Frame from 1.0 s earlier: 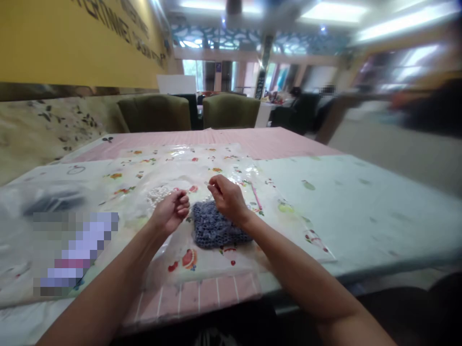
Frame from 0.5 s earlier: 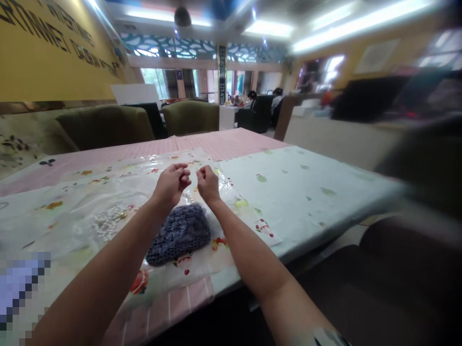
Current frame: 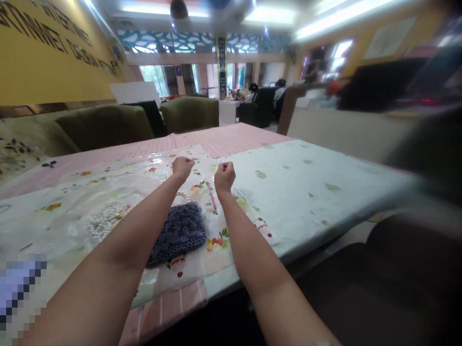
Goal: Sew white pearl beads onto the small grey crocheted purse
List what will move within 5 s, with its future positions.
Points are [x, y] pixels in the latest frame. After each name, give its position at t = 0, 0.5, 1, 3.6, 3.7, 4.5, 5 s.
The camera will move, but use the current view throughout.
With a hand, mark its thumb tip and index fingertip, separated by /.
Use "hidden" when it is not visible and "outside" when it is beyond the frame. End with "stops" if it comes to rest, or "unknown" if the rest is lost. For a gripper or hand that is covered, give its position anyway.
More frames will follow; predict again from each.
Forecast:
thin clear beading thread: [207, 163] [205, 166] [186, 173] [110, 156] [124, 156] [295, 284] [248, 271]
left hand: [197, 163]/[194, 164] [204, 161]/[205, 168] [161, 174]/[170, 181] unknown
right hand: [223, 165]/[220, 165] [206, 162]/[206, 166] [199, 168]/[196, 172] [113, 155]/[107, 148] [126, 153]/[121, 149] [363, 219]/[374, 223] [289, 262]/[302, 279]

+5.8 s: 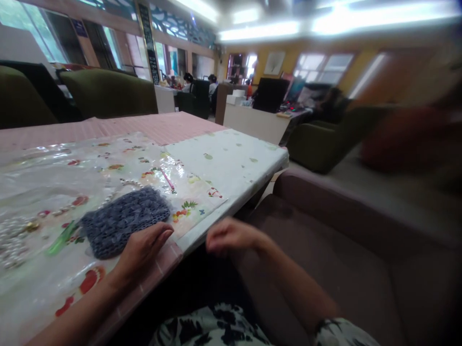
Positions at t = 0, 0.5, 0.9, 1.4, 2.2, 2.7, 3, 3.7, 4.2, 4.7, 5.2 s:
thin clear beading thread: [191, 236] [211, 202] [163, 200] [93, 210] [86, 180] outside outside [70, 238] stops
left hand: [171, 231]/[172, 235] [173, 232]/[173, 233] [153, 212]/[154, 210] [93, 215]/[94, 215] outside outside outside [64, 243]/[72, 245] [68, 242]/[75, 246] stops
right hand: [210, 244]/[209, 247] [242, 179]/[243, 181] [171, 190]/[180, 198] [84, 208]/[103, 217] [163, 157]/[164, 159] [50, 229]/[54, 236] [49, 235]/[47, 241] [72, 208]/[73, 208] [64, 213]/[62, 213] [60, 212]/[54, 214] [71, 204]/[63, 205]

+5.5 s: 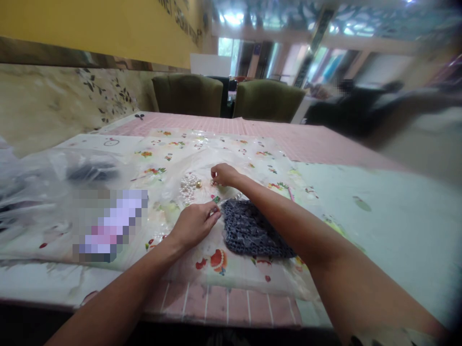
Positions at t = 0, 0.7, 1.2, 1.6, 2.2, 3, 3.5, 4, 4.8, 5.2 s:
thin clear beading thread: [219, 210] [221, 214] [222, 215] [209, 198] [210, 191] [209, 196] stops
white pearl bead: hidden [193, 189] [194, 193] [198, 184] [211, 189] stops
left hand: [220, 213]/[219, 217] [220, 216]/[217, 224] [221, 218]/[217, 226] [209, 202]/[210, 205] [209, 195]/[208, 192] [208, 199]/[207, 202] [205, 199]/[205, 202] [210, 196]/[209, 196] [210, 197]/[210, 199] [208, 200]/[208, 202]
right hand: [217, 180]/[214, 179] [195, 194]/[190, 193] [195, 198]/[192, 199] [196, 181]/[198, 187] [209, 187]/[214, 197] [207, 193]/[218, 202] [208, 194]/[219, 203] [212, 189]/[219, 199] [209, 191]/[221, 200] [205, 190]/[221, 203]

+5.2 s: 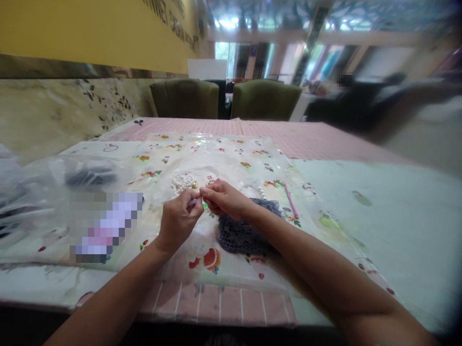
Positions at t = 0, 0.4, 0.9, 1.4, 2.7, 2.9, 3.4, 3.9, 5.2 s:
white pearl bead: [201, 191] [201, 190] [201, 190] [200, 190] [199, 189] [200, 189] [201, 190] [201, 192] [206, 200]
left hand: [199, 199]/[200, 201] [198, 197]/[198, 201] [199, 195]/[201, 193] [196, 194]/[198, 194] [197, 193]/[197, 192] [197, 192]/[196, 190] [199, 195]/[199, 192] [197, 197]/[197, 199] [201, 198]/[199, 201]
right hand: [194, 189]/[212, 201] [197, 183]/[209, 199] [197, 188]/[209, 197] [198, 189]/[208, 198] [196, 189]/[200, 197] [198, 185]/[201, 196] [199, 185]/[202, 202] [195, 189]/[210, 201] [199, 195]/[217, 203]

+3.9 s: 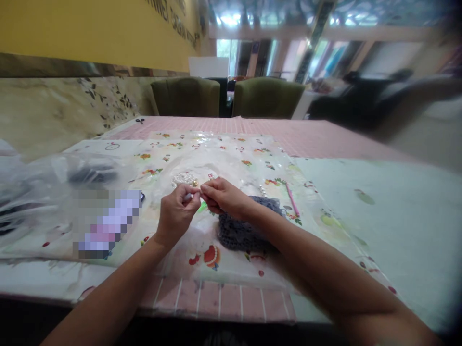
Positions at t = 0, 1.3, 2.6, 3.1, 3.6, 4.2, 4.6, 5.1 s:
thin clear beading thread: [199, 192] [204, 195] [254, 169] [315, 225] [312, 233] [206, 201] stops
left hand: [197, 194]/[197, 197] [201, 196]/[199, 199] [261, 151]/[256, 161] outside unknown

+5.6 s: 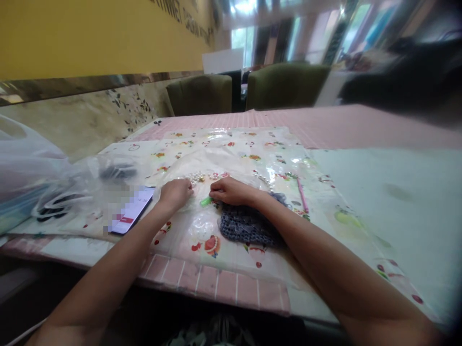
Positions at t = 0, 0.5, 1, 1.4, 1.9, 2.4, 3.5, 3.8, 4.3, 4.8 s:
thin clear beading thread: [209, 193] [209, 193] [219, 181] [213, 175] [209, 177] [208, 179] [207, 181] [206, 182] [206, 177] [206, 178]
left hand: [191, 190]/[190, 190] [196, 191]/[193, 188] [208, 177]/[210, 186] [211, 178]/[211, 183] [209, 174]/[203, 183] [211, 178]/[203, 186] [210, 182]/[204, 186] [209, 182]/[202, 186] stops
right hand: [212, 195]/[220, 200] [212, 195]/[220, 199] [221, 174]/[221, 177] [215, 177]/[215, 174] [207, 179]/[210, 178] [210, 181]/[210, 182] [208, 184]/[213, 185] [206, 184]/[211, 186] [205, 175]/[212, 178] [205, 177]/[211, 179]

